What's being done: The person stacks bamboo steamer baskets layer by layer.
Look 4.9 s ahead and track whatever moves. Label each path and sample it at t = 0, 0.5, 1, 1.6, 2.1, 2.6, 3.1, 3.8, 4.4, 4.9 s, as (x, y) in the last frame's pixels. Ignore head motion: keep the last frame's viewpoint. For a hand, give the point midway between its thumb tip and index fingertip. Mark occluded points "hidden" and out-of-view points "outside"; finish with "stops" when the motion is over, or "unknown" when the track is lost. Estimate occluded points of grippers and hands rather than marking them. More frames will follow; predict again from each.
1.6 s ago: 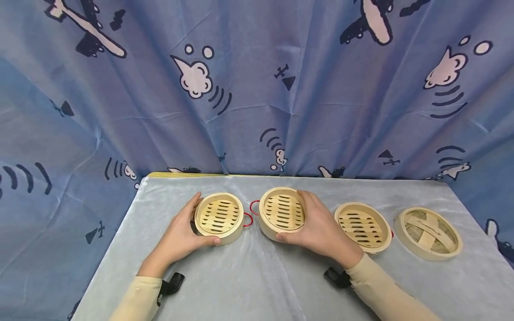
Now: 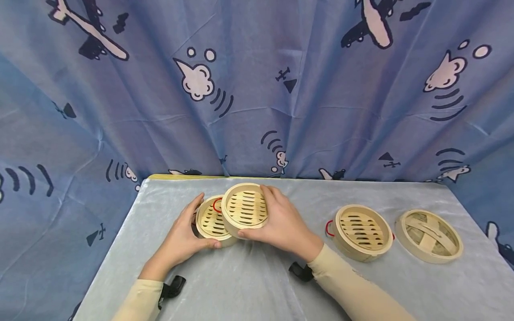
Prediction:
bamboo steamer basket with red handles: (246, 210) (234, 208) (222, 210) (216, 210) stops
right hand: (259, 206) (247, 206) (236, 206) (228, 206) (227, 207) (237, 199) (259, 199) (293, 199) (324, 206) (352, 209)

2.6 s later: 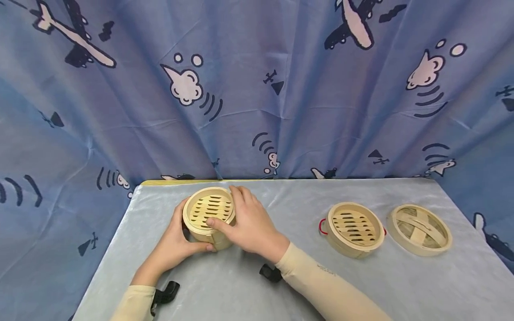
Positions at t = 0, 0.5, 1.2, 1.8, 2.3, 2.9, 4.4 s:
right hand: (229, 201) (251, 200) (285, 198) (316, 204) (343, 207) (360, 215) (363, 221)

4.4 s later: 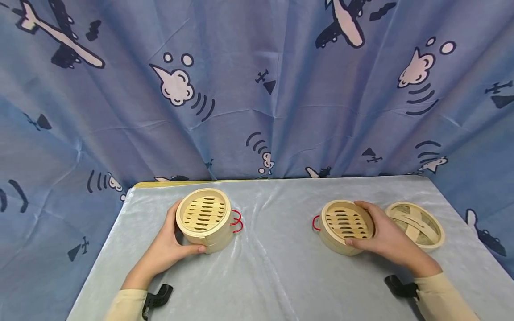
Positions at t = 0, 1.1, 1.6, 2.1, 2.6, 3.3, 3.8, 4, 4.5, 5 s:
bamboo steamer basket with red handles: (346, 226) (317, 213) (302, 207) (288, 203) (270, 204) (251, 204) (237, 203) (229, 204) (215, 204) (204, 203)
right hand: (358, 219) (330, 207) (314, 201) (301, 197) (283, 199) (264, 196) (250, 196) (242, 197) (228, 197) (216, 195)

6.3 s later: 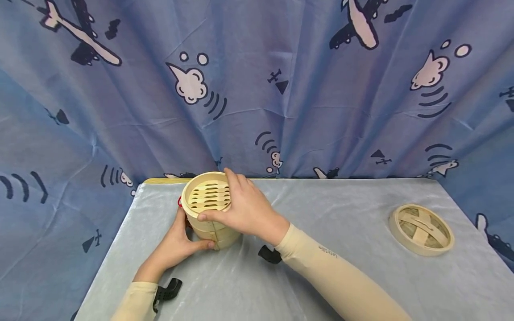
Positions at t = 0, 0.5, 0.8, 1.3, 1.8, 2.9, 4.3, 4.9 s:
right hand: (224, 189) (244, 182) (258, 179) (286, 180) (321, 186) (404, 206) (419, 224) (419, 222)

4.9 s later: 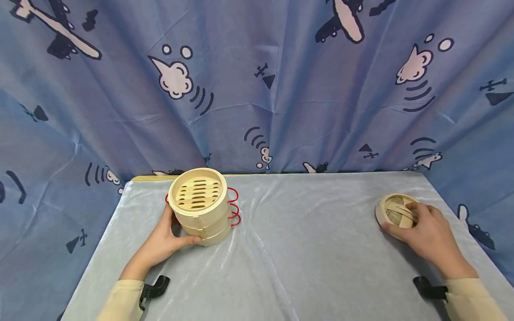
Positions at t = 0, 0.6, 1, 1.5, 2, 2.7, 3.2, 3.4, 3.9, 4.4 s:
woven bamboo steamer lid: (400, 215) (379, 204) (355, 197) (339, 188) (318, 184) (288, 175) (268, 173) (258, 172) (237, 178) (220, 181)
right hand: (404, 215) (380, 203) (358, 198) (341, 192) (321, 186) (293, 180) (275, 179) (266, 178) (245, 183) (230, 185)

